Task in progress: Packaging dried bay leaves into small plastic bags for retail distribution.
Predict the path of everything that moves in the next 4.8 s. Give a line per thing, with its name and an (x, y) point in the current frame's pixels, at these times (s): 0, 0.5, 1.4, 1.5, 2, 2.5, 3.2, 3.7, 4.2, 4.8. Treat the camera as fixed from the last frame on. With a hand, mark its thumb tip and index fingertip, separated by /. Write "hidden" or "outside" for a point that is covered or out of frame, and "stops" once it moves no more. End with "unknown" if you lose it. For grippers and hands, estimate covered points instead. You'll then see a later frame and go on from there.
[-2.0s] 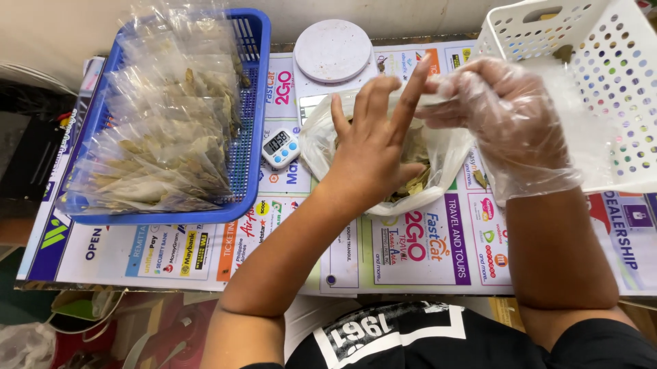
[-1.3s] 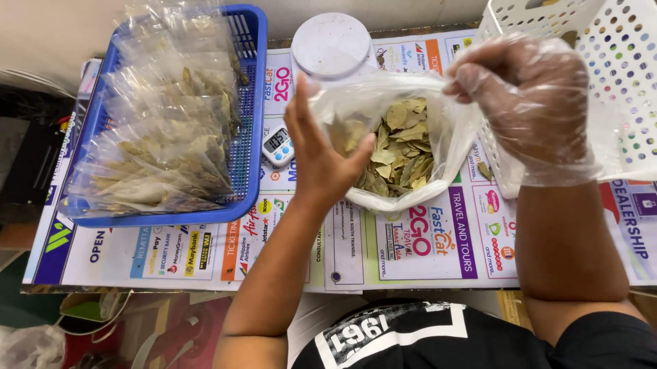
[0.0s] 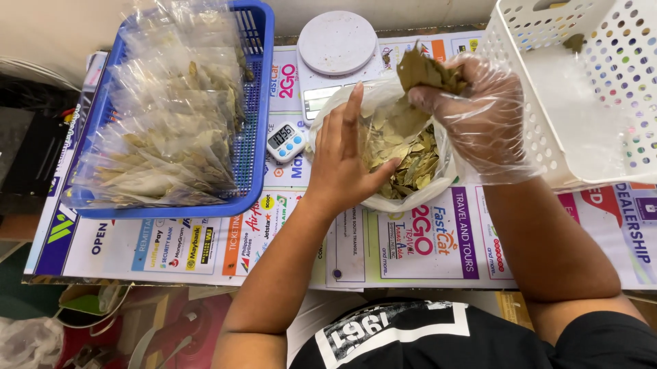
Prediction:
small clear plastic bag: (385, 128) (384, 129) (393, 125) (393, 122) (386, 125) (383, 123) (342, 108) (372, 114) (384, 132) (379, 127)
handful of dried bay leaves: (423, 82) (394, 122) hidden hidden hidden hidden hidden hidden hidden hidden
handful of dried bay leaves: hidden hidden hidden hidden hidden hidden (398, 143) (480, 46) (409, 116) hidden
left hand: (397, 159)/(358, 90) (388, 158)/(362, 91) (356, 126)/(371, 108) (363, 134)/(375, 110) (368, 136)/(382, 120) (368, 136)/(383, 111) (328, 110)/(336, 94) (346, 129)/(363, 108) (369, 145)/(388, 128) (360, 141)/(375, 123)
right hand: (410, 96)/(429, 80) (411, 117)/(408, 105) (415, 140)/(412, 120) (415, 124)/(414, 116) (404, 131)/(409, 119) (420, 92)/(412, 88) (395, 150)/(396, 141) (475, 66)/(497, 48) (415, 134)/(415, 119) (415, 128)/(425, 118)

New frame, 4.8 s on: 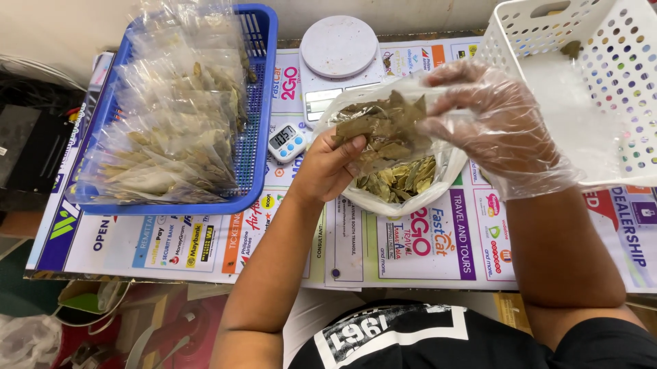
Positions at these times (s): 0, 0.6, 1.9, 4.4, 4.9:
small clear plastic bag: (382, 130) (391, 124) (148, 173) (164, 169) (164, 169)
left hand: (363, 143)/(378, 126) (349, 139)/(359, 97) (165, 193)/(158, 186) (275, 138)/(267, 117) (341, 134)/(344, 115)
right hand: (418, 131)/(427, 121) (423, 117)/(436, 105) (396, 166)/(382, 137) outside (562, 150)/(564, 92)

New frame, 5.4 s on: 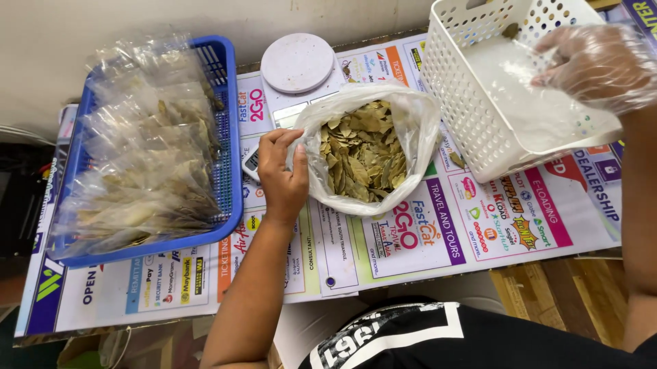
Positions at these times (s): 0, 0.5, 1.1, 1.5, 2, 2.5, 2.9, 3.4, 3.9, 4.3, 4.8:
small clear plastic bag: (529, 87) (530, 92) (357, 167) (355, 182) (340, 199) (324, 211) (337, 170) (334, 156) (327, 156) (310, 150) (327, 150)
left hand: (298, 146)/(301, 131) (310, 148)/(312, 133) (334, 161)/(328, 137) (348, 181)/(345, 152) (338, 176)/(343, 183) (302, 154)/(336, 160) (312, 151)/(308, 138) (340, 171)/(322, 125) (347, 184)/(299, 118) (333, 168)/(278, 113) (345, 178)/(295, 121)
right hand: (530, 81)/(531, 63) (578, 41)/(574, 28) (366, 148)/(370, 120) (364, 165)/(361, 150) (363, 171)/(355, 170) (365, 204)/(340, 199) (365, 169)/(345, 143) (374, 149)/(365, 139) (375, 135)/(365, 114) (341, 130)/(327, 117) (377, 106)/(376, 91)

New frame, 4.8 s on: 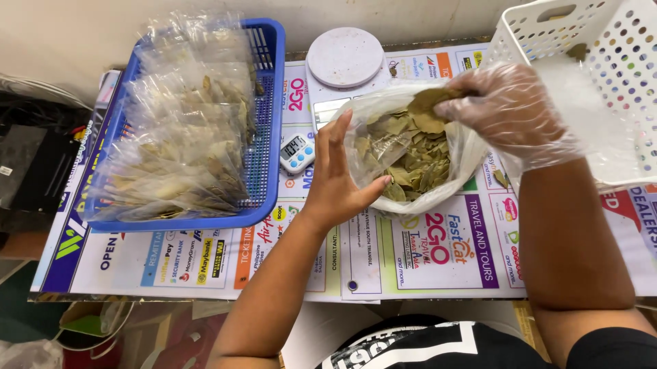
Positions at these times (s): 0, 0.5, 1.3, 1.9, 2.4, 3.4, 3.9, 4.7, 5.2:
small clear plastic bag: (375, 149) (375, 147) (364, 152) (375, 150) (369, 150) (376, 153) (378, 144) (388, 158) (374, 160)
handful of dried bay leaves: (431, 108) (393, 136) hidden hidden hidden hidden hidden hidden hidden
handful of dried bay leaves: hidden hidden hidden (442, 94) (420, 117) (386, 147) hidden hidden hidden
left hand: (386, 180)/(348, 114) (388, 182)/(360, 117) (375, 168)/(339, 107) (384, 177)/(357, 114) (383, 175)/(353, 109) (394, 185)/(356, 112) (360, 148)/(357, 130) (377, 161)/(389, 147) (373, 157)/(384, 142)
right hand: (435, 110)/(435, 95) (401, 142)/(394, 116) (392, 169)/(397, 152) (431, 104)/(436, 90) (403, 130)/(409, 112) (379, 147)/(368, 123) (400, 136)/(395, 114) (383, 131)/(376, 120) (374, 135)/(373, 125)

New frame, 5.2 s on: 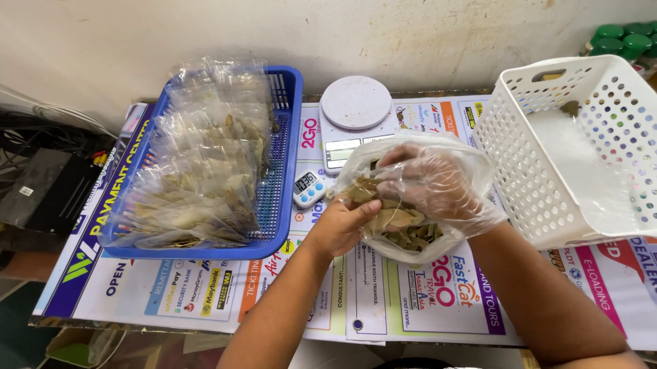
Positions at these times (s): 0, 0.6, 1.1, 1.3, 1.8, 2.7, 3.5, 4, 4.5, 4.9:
small clear plastic bag: (382, 203) (363, 185) (376, 184) (380, 188) (388, 188) (392, 186) (388, 184) (386, 184) (388, 187) (392, 189)
handful of dried bay leaves: hidden hidden (444, 151) (442, 146) (426, 155) (429, 155) (421, 160) (417, 159) (414, 159) hidden
left hand: (382, 201)/(392, 186) (351, 184)/(369, 167) (358, 191)/(368, 161) (367, 201)/(378, 166) (381, 208)/(383, 171) (377, 207)/(379, 175) (370, 207)/(378, 173) (370, 205)/(377, 175) (378, 210)/(377, 171) (381, 214)/(385, 178)
right hand: (383, 181)/(382, 171) (430, 238)/(410, 206) (445, 154)/(440, 146) (444, 147)/(447, 136) (419, 155)/(428, 144) (424, 152)/(432, 141) (426, 159)/(415, 155) (450, 149)/(427, 138) (421, 163)/(407, 153) (402, 170)/(411, 166)

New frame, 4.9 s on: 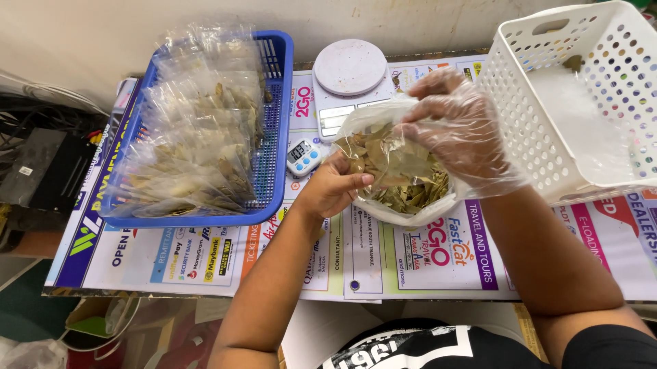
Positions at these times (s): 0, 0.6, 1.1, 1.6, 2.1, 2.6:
left hand: (375, 179)/(379, 143) (374, 174)/(376, 140) (370, 174)/(376, 147) (371, 173)/(380, 146) (371, 167)/(377, 146) (367, 163)/(375, 146)
right hand: (393, 129)/(402, 124) (421, 126)/(403, 122) (405, 145)/(405, 142) (401, 131)/(403, 123) (379, 143)/(385, 131) (381, 134)/(385, 125)

